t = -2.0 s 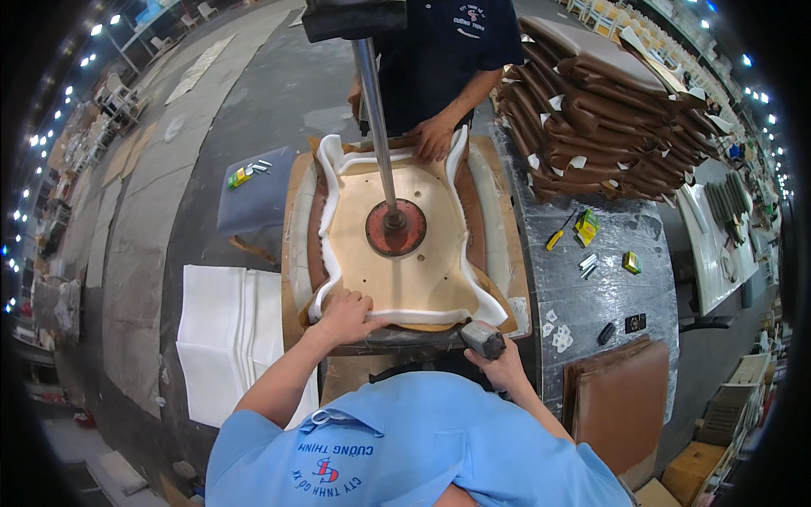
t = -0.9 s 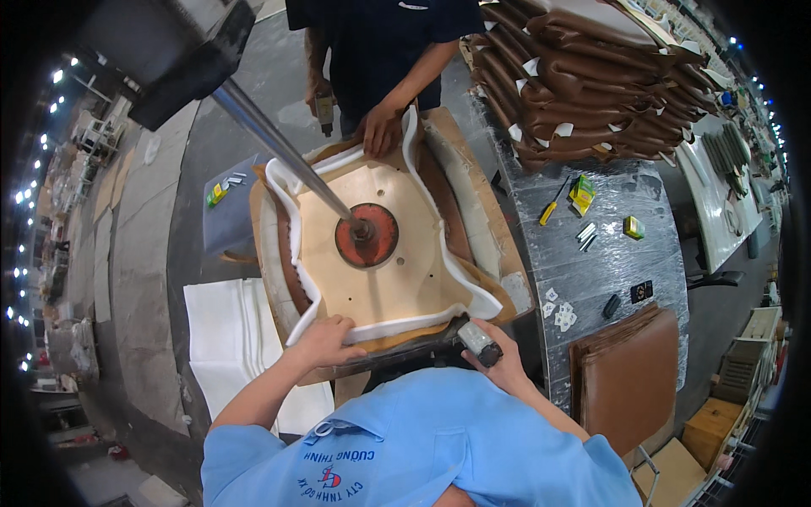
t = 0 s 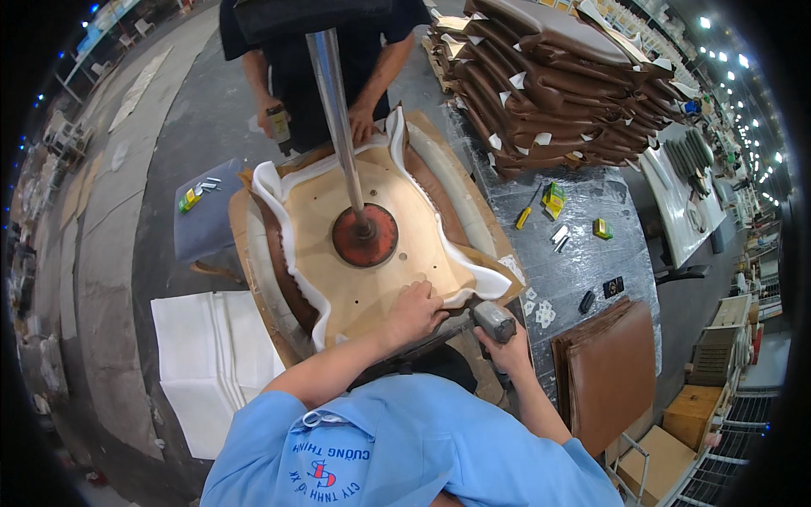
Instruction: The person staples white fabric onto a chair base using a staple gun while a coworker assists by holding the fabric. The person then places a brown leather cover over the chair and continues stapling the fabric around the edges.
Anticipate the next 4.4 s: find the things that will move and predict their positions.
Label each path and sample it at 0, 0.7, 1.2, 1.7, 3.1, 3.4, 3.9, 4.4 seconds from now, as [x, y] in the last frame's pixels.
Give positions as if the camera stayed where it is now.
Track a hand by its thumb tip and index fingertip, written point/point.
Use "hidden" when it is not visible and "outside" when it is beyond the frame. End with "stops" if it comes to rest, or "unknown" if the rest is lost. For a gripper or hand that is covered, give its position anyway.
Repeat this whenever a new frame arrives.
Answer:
gray pneumatic staple gun: [493, 322] [480, 316] [469, 288] [469, 287] [464, 309] stops
brown leather seat cover: [412, 330] [424, 321] [427, 319] [426, 318] [406, 321] stops
left hand: [447, 316]/[436, 310] [437, 304]/[429, 304] [443, 299]/[435, 297] [443, 298]/[437, 297] [375, 348]/[372, 338] [374, 345]/[369, 338] [379, 341]/[373, 335] [382, 329]/[375, 332]
right hand: [474, 330]/[488, 307] [462, 330]/[468, 322] [451, 302]/[459, 303] [452, 301]/[460, 302] [445, 325]/[453, 317] [442, 324]/[451, 303] [443, 321]/[453, 304] [440, 327]/[450, 318]

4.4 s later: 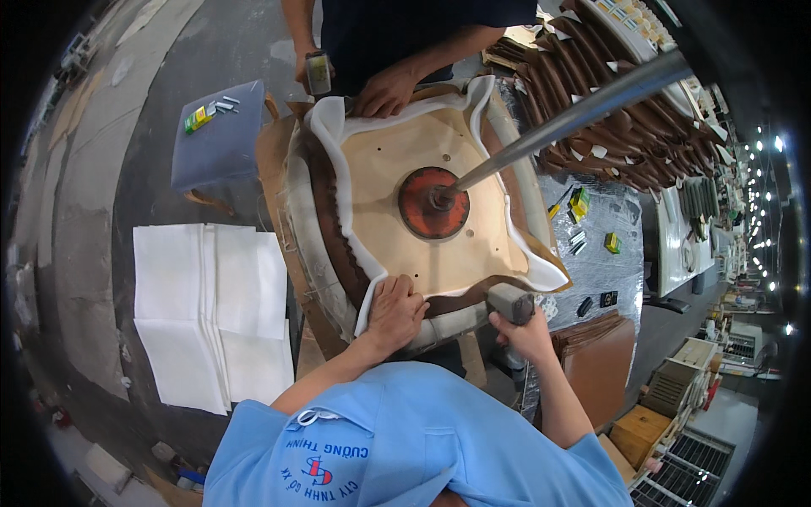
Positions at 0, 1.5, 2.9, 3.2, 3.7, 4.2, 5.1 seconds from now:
gray pneumatic staple gun: [509, 303] [490, 319] [516, 281] [516, 279] [512, 285] [511, 287] [503, 293]
brown leather seat cover: [450, 303] [461, 297] [472, 294] [471, 294] [471, 298] [466, 297] [461, 302]
left hand: [426, 306]/[417, 307] [427, 299]/[422, 288] [487, 284]/[479, 280] [483, 293]/[474, 284] [478, 290]/[475, 285] [474, 296]/[465, 289] [469, 297]/[464, 289]
right hand: [490, 315]/[496, 307] [468, 325]/[472, 324] [497, 291]/[504, 292] [499, 292]/[505, 291] [495, 298]/[501, 300] [494, 299]/[501, 297] [485, 309]/[493, 306]

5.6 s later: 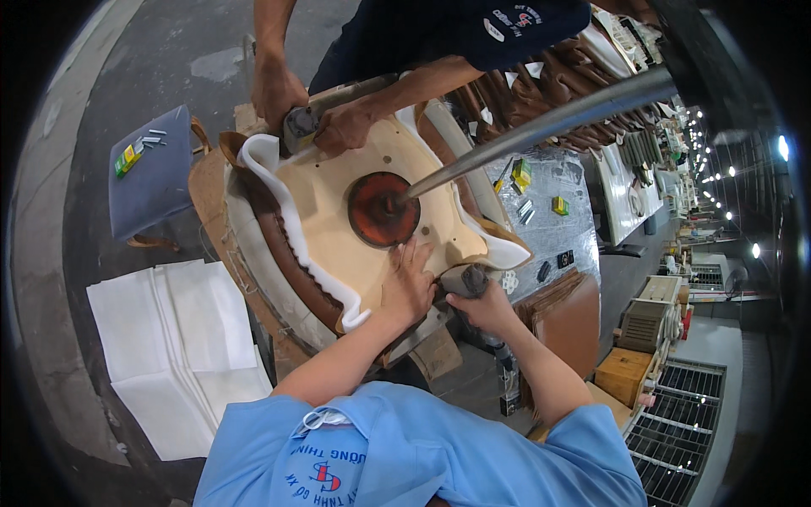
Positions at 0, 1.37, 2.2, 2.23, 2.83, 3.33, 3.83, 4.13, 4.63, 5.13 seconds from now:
gray pneumatic staple gun: [464, 281] [456, 284] [454, 292] [455, 293] [452, 290] [447, 295] [443, 292] [440, 299] [461, 320] [467, 383]
brown leather seat cover: [427, 299] [422, 298] [419, 305] [418, 305] [419, 302] [415, 298] [412, 299] [412, 298] [422, 299] [440, 283]
left hand: [433, 289]/[425, 284] [424, 294]/[419, 281] [414, 297]/[409, 293] [413, 295]/[409, 292] [410, 303]/[411, 291] [416, 335]/[414, 304] [419, 337]/[416, 304] [418, 341]/[411, 304] [423, 368]/[425, 341] [425, 346]/[435, 316]
right hand: [448, 295]/[456, 290] [438, 300]/[448, 299] [435, 306]/[444, 305] [435, 306]/[444, 306] [432, 302]/[441, 304] [428, 313]/[439, 312] [426, 307]/[435, 309] [423, 314]/[431, 314] [438, 329]/[445, 319] [447, 384]/[464, 368]

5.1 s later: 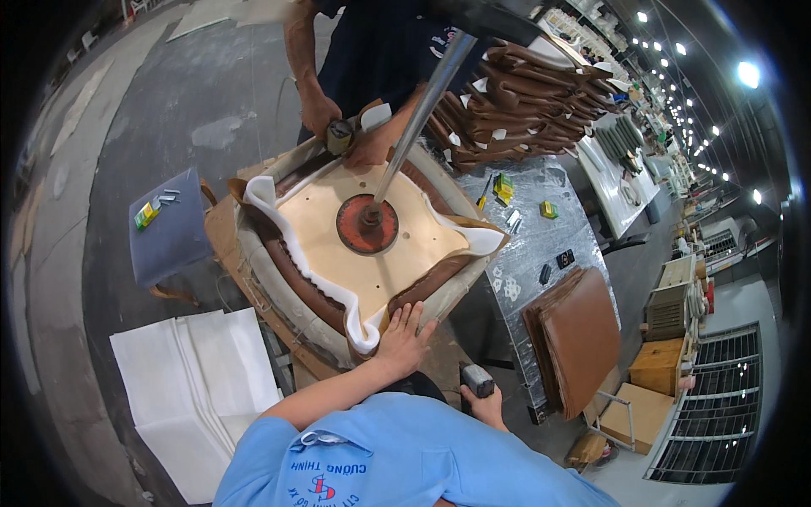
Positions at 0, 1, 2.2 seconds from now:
gray pneumatic staple gun: [476, 380] [521, 292] [516, 285]
left hand: [428, 347]/[432, 317] [430, 315]/[425, 285] [448, 307]/[435, 282]
right hand: [459, 386]/[474, 369] [508, 294]/[510, 296] [506, 232]/[506, 229]

